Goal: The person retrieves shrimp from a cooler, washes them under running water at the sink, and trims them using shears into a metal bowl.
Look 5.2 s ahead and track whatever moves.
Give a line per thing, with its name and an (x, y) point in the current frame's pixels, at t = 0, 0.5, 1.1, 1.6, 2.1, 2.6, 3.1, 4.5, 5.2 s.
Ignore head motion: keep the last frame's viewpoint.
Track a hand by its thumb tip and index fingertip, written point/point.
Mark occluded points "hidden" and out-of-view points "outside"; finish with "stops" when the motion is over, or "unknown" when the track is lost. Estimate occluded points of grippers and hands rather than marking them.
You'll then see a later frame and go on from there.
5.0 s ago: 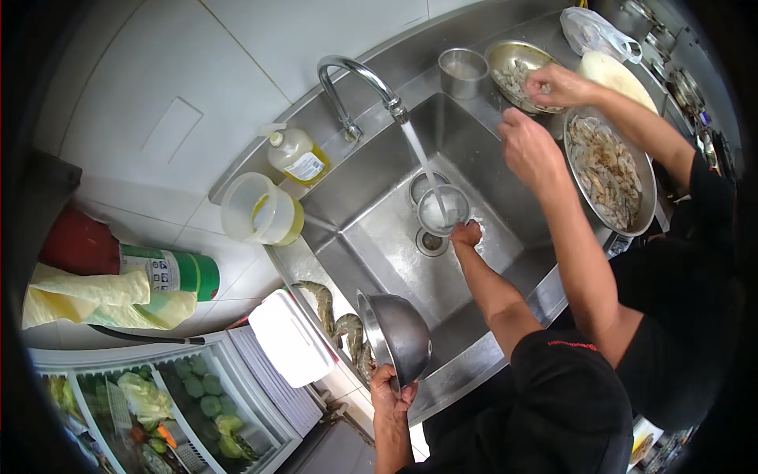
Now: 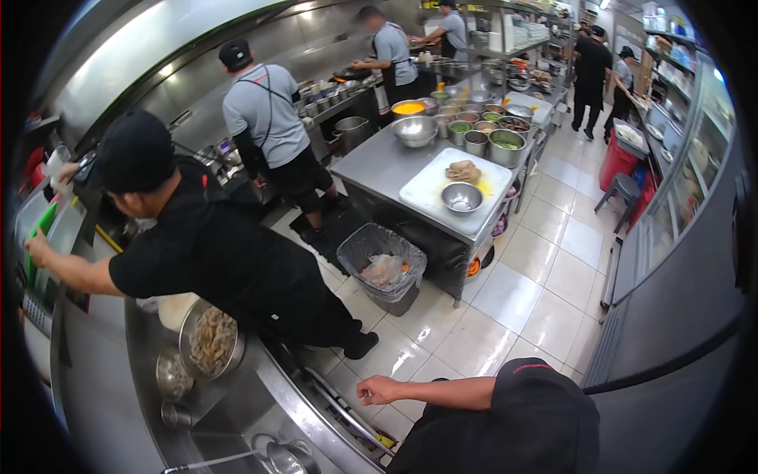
stainless steel mixing bowl: hidden hidden (331, 441) (357, 453) outside outside stops
white cloth bundle: (57, 169) (57, 169) (57, 169) (57, 169) (57, 169) (57, 169) (305, 454) (481, 218) (464, 224)

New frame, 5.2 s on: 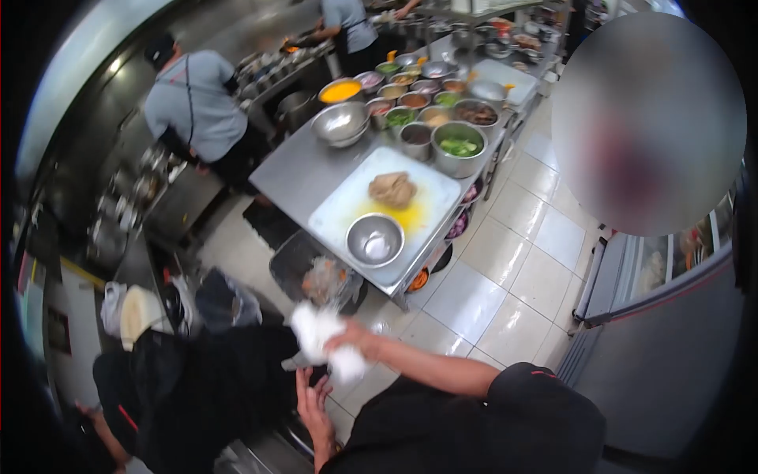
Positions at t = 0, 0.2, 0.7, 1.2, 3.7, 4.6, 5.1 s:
white cloth bundle: (326, 340) (360, 258) (371, 209) (376, 225) hidden hidden hidden
left hand: (307, 386)/(300, 367) (310, 394)/(308, 378) (333, 429)/(331, 427) (314, 472)/(314, 470) unknown
right hand: (326, 345)/(318, 328) (349, 260)/(357, 233) (371, 222)/(363, 191) (369, 221)/(361, 194) unknown

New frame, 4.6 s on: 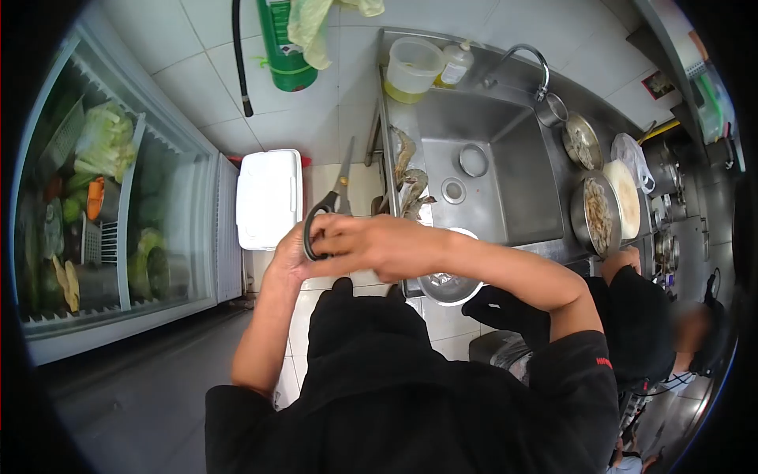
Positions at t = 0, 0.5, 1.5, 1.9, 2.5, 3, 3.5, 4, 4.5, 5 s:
black-handled kitchen shears: (333, 201) (286, 288) (345, 252) (329, 264) (320, 207) (354, 178) (324, 168) (323, 182) (304, 201) (350, 245)
large raw shrimp: hidden (411, 235) (378, 196) (388, 197) (415, 177) (394, 192) (357, 213) (360, 222) (398, 179) (389, 188)
left hand: (319, 209)/(331, 215) (296, 294)/(299, 305) (346, 270)/(361, 275) (339, 279)/(338, 284) (338, 245)/(347, 230) (377, 170)/(383, 171) (347, 194)/(353, 185) (354, 199)/(355, 194) (315, 200)/(323, 220) (344, 271)/(367, 280)
right hand: (358, 265)/(332, 266) (418, 222)/(404, 218) (404, 199)/(400, 189) (402, 203)/(396, 186) (428, 156)/(417, 172) (407, 174)/(397, 176) (378, 137)/(371, 140) (393, 131)/(428, 110) (393, 183)/(399, 178) (389, 198)/(391, 177)

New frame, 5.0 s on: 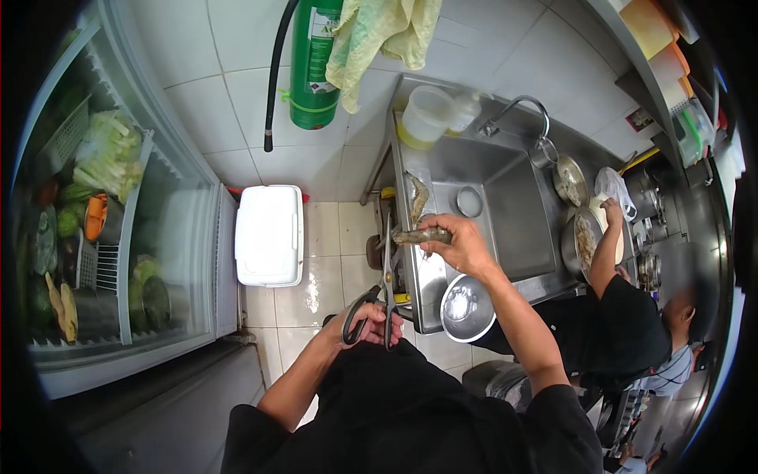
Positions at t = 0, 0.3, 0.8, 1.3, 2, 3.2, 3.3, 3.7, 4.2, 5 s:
black-handled kitchen shears: (384, 288) (385, 299) (360, 308) (452, 333) (449, 344) (444, 340) (450, 340) (434, 330) (367, 306) (373, 276)
large raw shrimp: (423, 236) (422, 247) (450, 243) (473, 296) (466, 316) (469, 312) (470, 311) (462, 311) (455, 310) (455, 310)
large raw shrimp: (430, 228) (430, 228) (430, 228) (430, 228) (430, 228) (430, 228) (430, 228) (430, 228) (431, 229) (400, 175)
left hand: (380, 313)/(398, 320) (386, 320)/(387, 330) (369, 328)/(364, 333) (444, 356)/(439, 351) (443, 362)/(436, 362) (433, 358)/(422, 358) (441, 357)/(431, 361) (429, 350)/(429, 348) (367, 334)/(370, 327) (374, 310)/(387, 299)
right hand: (423, 244)/(424, 225) (427, 252)/(422, 236) (455, 244)/(458, 250) (508, 290)/(496, 304) (508, 311)/(493, 318) (502, 308)/(490, 320) (502, 308)/(491, 320) (489, 299)/(486, 309) (447, 231)/(434, 223) (409, 182)/(414, 179)

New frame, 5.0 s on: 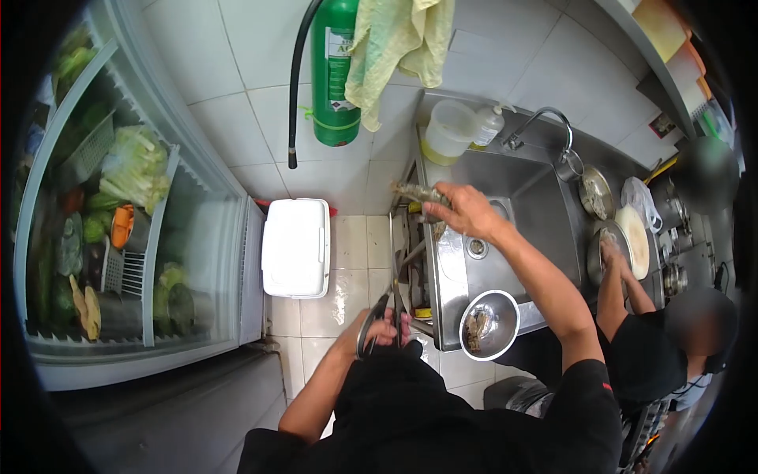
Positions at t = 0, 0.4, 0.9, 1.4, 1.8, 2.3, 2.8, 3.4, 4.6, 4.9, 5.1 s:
black-handled kitchen shears: (392, 294) (391, 285) (403, 307) (407, 317) (403, 325) (410, 327) (398, 332) (476, 360) (470, 356) (461, 347) (433, 335)
large raw shrimp: (420, 194) (420, 246) (439, 266) (439, 275) (443, 277) (449, 278) (485, 276) (494, 336) (492, 330) (493, 328) (486, 315)
left hand: (392, 328)/(405, 317) (395, 310)/(399, 312) (409, 329)/(407, 336) (404, 343)/(409, 344) (406, 346)/(403, 351) (411, 348)/(406, 354) (397, 356)/(395, 355) (466, 380)/(462, 379) (467, 374)/(459, 374) (457, 369)/(451, 369) (436, 356)/(432, 353)
right hand: (428, 202)/(434, 199) (432, 253)/(439, 242) (454, 273)/(456, 263) (465, 269)/(458, 264) (469, 269)/(458, 264) (472, 269)/(459, 263) (490, 278)/(495, 270) (526, 332)/(518, 341) (509, 331)/(506, 337) (509, 323)/(508, 329) (504, 298)/(505, 299)

